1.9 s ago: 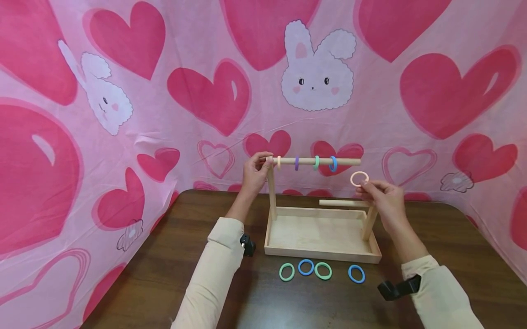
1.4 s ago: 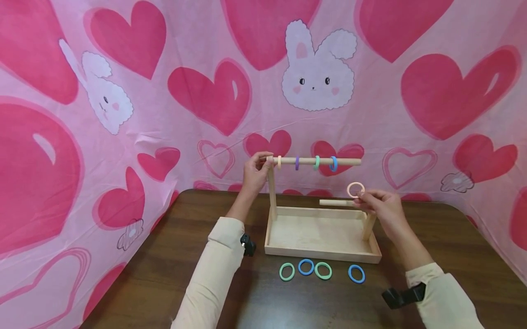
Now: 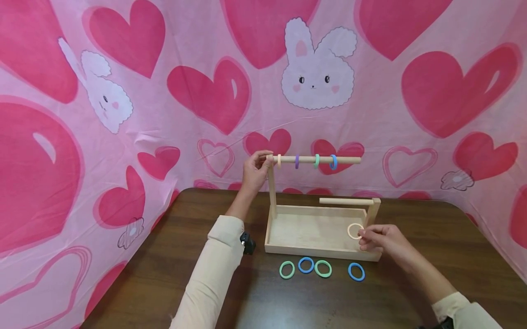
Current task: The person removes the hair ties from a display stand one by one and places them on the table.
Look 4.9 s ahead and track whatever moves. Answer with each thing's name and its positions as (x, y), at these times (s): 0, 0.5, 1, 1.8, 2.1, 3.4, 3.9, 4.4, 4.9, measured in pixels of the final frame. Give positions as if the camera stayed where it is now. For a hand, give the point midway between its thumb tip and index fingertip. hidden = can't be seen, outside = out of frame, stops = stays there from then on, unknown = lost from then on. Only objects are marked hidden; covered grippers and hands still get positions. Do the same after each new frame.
peach hair tie: (356, 231) (356, 245) (356, 256) (355, 283) (354, 284) (352, 287) stops
right hand: (361, 236) (361, 249) (361, 261) (363, 288) (362, 290) (358, 293) (358, 294) (360, 291) (358, 282)

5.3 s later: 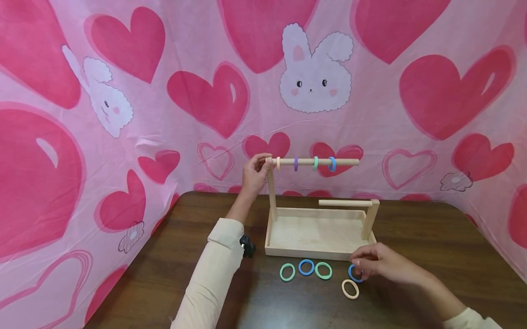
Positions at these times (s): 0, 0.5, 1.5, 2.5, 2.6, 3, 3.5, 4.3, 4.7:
right hand: (354, 265) (345, 233) (341, 194) (339, 173) (338, 171) (337, 168) stops

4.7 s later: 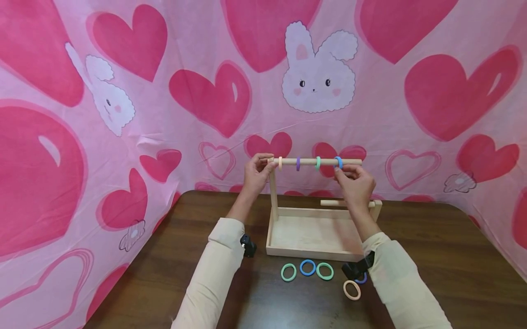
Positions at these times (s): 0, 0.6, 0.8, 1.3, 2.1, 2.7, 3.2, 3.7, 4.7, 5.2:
blue hair tie: (339, 164) (344, 163) (345, 162) (347, 162) (355, 162) (359, 162) (363, 162) (366, 164) (370, 170) (370, 173)
right hand: (340, 167) (345, 166) (346, 165) (348, 165) (356, 165) (363, 164) (366, 165) (371, 165) (377, 173) (377, 176)

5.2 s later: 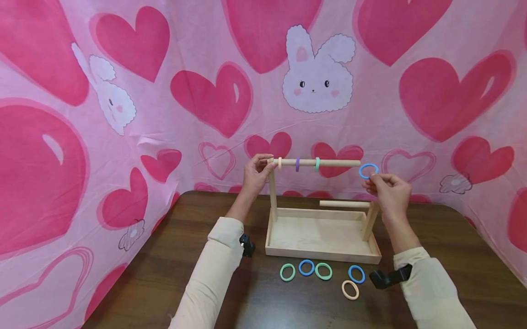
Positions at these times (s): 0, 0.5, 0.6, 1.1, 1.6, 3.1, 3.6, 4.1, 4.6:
blue hair tie: (368, 171) (366, 174) (365, 176) (362, 183) (358, 189) (345, 218) (338, 228) (332, 240) (328, 253)
right hand: (375, 174) (371, 179) (371, 180) (368, 187) (365, 194) (349, 221) (344, 232) (338, 243) (335, 255)

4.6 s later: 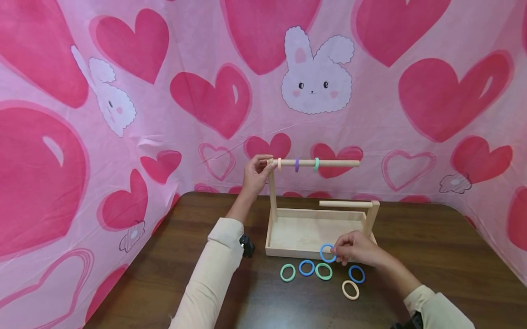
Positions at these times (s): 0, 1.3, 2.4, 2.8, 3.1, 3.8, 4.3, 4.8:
blue hair tie: (328, 253) (327, 285) stops
right hand: (335, 256) (332, 287) (335, 291) (335, 289) (332, 285) (330, 257) (328, 238) (329, 217)

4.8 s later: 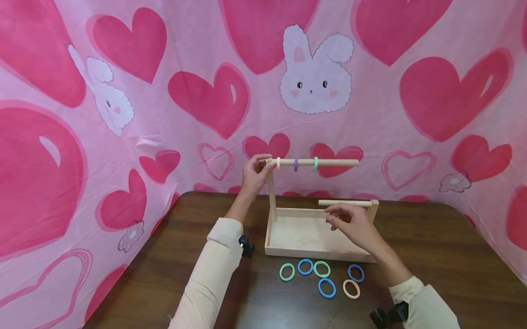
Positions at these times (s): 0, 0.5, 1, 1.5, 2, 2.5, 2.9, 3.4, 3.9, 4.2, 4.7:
mint green hair tie: (315, 164) (315, 164) (315, 164) (315, 164) (315, 164) (315, 164) (316, 164) (318, 163) (322, 163) (325, 164) (329, 164)
right hand: (327, 218) (327, 198) (323, 187) (321, 178) (317, 171) (315, 169) (315, 169) (319, 168) (322, 168) (325, 168) (329, 168)

